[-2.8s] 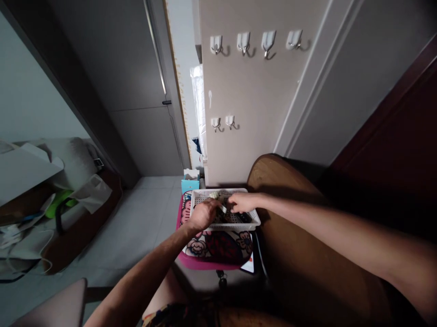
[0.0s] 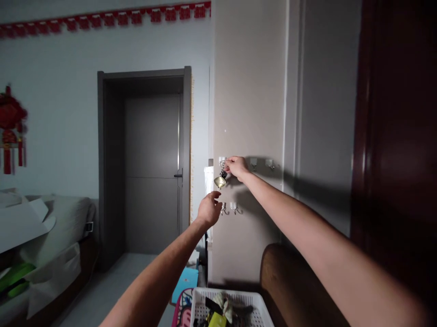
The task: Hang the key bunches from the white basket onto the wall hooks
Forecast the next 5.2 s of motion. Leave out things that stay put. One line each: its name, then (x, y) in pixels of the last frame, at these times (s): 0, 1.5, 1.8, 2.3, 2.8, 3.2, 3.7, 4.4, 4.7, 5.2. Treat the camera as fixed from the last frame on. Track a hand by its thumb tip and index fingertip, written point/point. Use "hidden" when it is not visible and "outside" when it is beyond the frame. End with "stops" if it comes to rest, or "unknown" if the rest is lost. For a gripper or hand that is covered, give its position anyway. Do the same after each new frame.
black and silver keys on metal clip: hidden hidden (232, 318) (232, 287) (231, 270) (232, 265) (229, 273) (237, 269) (239, 238) (243, 183)
left hand: (219, 204)/(221, 195) outside (228, 326)/outside (232, 298)/(232, 294) (222, 270)/(225, 269) (225, 269)/(223, 260) (230, 259)/(230, 252) (240, 246)/(238, 240) (239, 221)/(237, 216) (226, 222)/(225, 215)
right hand: (226, 162)/(223, 163) outside (234, 311)/(237, 321) (231, 272)/(233, 279) (237, 258)/(233, 259) (239, 258)/(233, 256) (234, 265)/(227, 261) (235, 251)/(232, 259) (239, 221)/(237, 227) (239, 172)/(239, 173)

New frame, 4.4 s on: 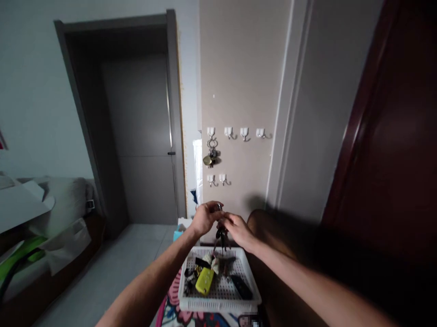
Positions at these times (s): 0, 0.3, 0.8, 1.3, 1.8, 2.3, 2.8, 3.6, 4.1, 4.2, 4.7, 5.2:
black and silver keys on metal clip: (221, 231) (224, 206) (232, 155) (228, 161) stops
key bunch with yellow-green fob: (206, 278) (206, 278) (206, 278) (206, 278) (205, 279) (218, 272) (231, 264) (214, 286) (226, 280) (229, 284) (226, 286) (232, 280)
left hand: (225, 213)/(224, 208) (225, 191)/(224, 186) (212, 192)/(212, 186) (213, 201)/(213, 195) (204, 278)/(205, 260) (218, 283)/(222, 273) (205, 282)/(205, 273) unknown
right hand: (220, 217)/(218, 223) (225, 191)/(223, 196) (229, 143)/(228, 144) (229, 151)/(227, 152) (223, 264)/(218, 261) (227, 278)/(216, 268) (227, 248)/(227, 256) (216, 276)/(219, 286) (233, 275)/(231, 277) (236, 275)/(233, 278) (230, 281)/(234, 282) (233, 271)/(233, 275)

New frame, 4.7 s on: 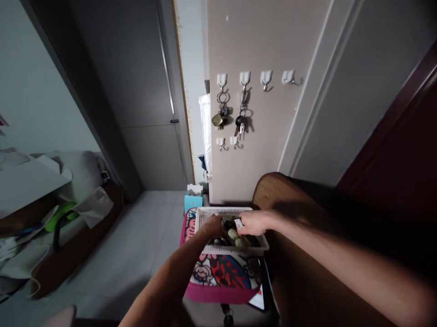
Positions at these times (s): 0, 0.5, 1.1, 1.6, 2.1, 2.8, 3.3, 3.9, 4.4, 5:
dark blue-headed keys on metal clip: hidden hidden hidden (231, 224) (211, 200) (229, 200) (231, 196) (246, 168) (263, 111) (261, 115)
key bunch with yellow-green fob: (238, 237) (245, 233) (255, 209) (259, 218) (234, 234) (236, 227) stops
left hand: (225, 234)/(225, 225) (213, 215)/(215, 214) (213, 214)/(214, 212) (226, 230)/(232, 223) (211, 199)/(210, 198) (220, 197)/(217, 186) (232, 186)/(236, 189) (241, 185)/(238, 184) (238, 176)/(238, 175) (215, 217)/(218, 213)
right hand: (242, 233)/(244, 234) (245, 225)/(244, 229) (250, 193)/(251, 201) (250, 202)/(254, 210) (233, 227)/(226, 226) (233, 189)/(234, 189) (232, 184)/(231, 186) (249, 147)/(248, 151) (267, 90)/(265, 91) (251, 160)/(246, 156)

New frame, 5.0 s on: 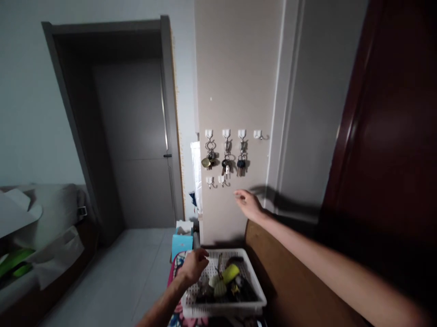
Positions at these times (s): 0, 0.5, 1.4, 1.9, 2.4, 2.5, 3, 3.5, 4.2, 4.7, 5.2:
small bunch of black keys: hidden hidden (206, 284) (212, 284) (216, 266) (216, 258) (216, 247) (224, 238) (239, 212) (261, 143) (259, 151)
key bunch with yellow-green fob: (227, 276) (220, 288) (225, 268) (225, 268) (228, 271) stops
left hand: (205, 263)/(209, 258) (206, 290)/(207, 278) (199, 269)/(205, 268) (210, 292)/(218, 282) (211, 265)/(214, 264) (211, 257)/(214, 256) (214, 240)/(212, 236) (224, 237)/(223, 230) (232, 223)/(229, 217) (230, 217)/(229, 212) (225, 226)/(225, 220)
right hand: (237, 198)/(233, 194) (229, 293)/(221, 286) (230, 276)/(222, 269) (232, 276)/(222, 266) (229, 267)/(225, 266) (226, 262)/(221, 263) (217, 248)/(216, 248) (225, 230)/(223, 231) (240, 199)/(239, 201) (262, 135)/(262, 136) (260, 145)/(258, 146)

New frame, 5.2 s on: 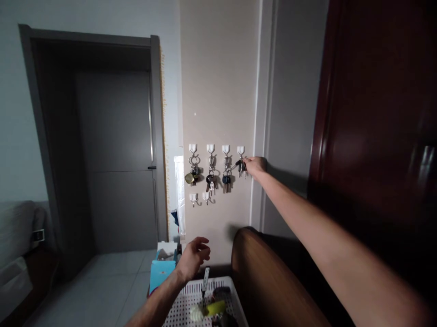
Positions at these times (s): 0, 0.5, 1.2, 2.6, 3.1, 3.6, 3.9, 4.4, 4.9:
key bunch with yellow-green fob: (213, 309) (213, 309) (198, 307) (185, 309) (192, 320) (195, 304) (201, 301) (198, 287) (202, 283)
left hand: (208, 252)/(209, 244) outside/(194, 312) (190, 306)/(190, 299) outside (196, 293)/(194, 291) (194, 272)/(191, 272) (196, 277)/(196, 272) (193, 271)/(195, 274) (198, 253)/(200, 255)
right hand: (243, 160)/(242, 161) (215, 291)/(210, 287) outside outside/(215, 308) (211, 317)/(202, 301) (201, 293)/(202, 296) (203, 279)/(207, 287) (210, 264)/(209, 268) (205, 254)/(202, 260)

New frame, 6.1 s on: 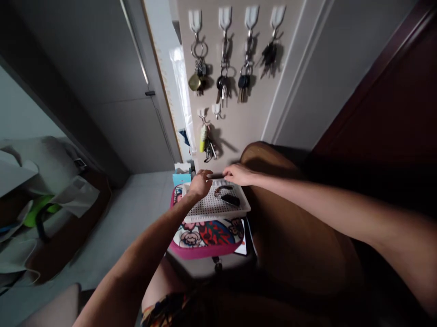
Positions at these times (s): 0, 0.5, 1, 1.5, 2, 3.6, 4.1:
black car key with strap: (229, 199) (229, 198) (226, 200) (216, 185) (213, 179) (218, 138) (218, 138)
left hand: (210, 181)/(213, 173) (219, 198)/(219, 190) (220, 201)/(221, 195) (217, 177)/(215, 179) (210, 164)/(207, 169) (215, 198)/(219, 194) (217, 209)/(220, 208)
right hand: (225, 177)/(222, 175) (230, 195)/(225, 192) (231, 196)/(227, 196) (221, 183)/(215, 180) (214, 181)/(214, 182) (237, 197)/(236, 197) unknown

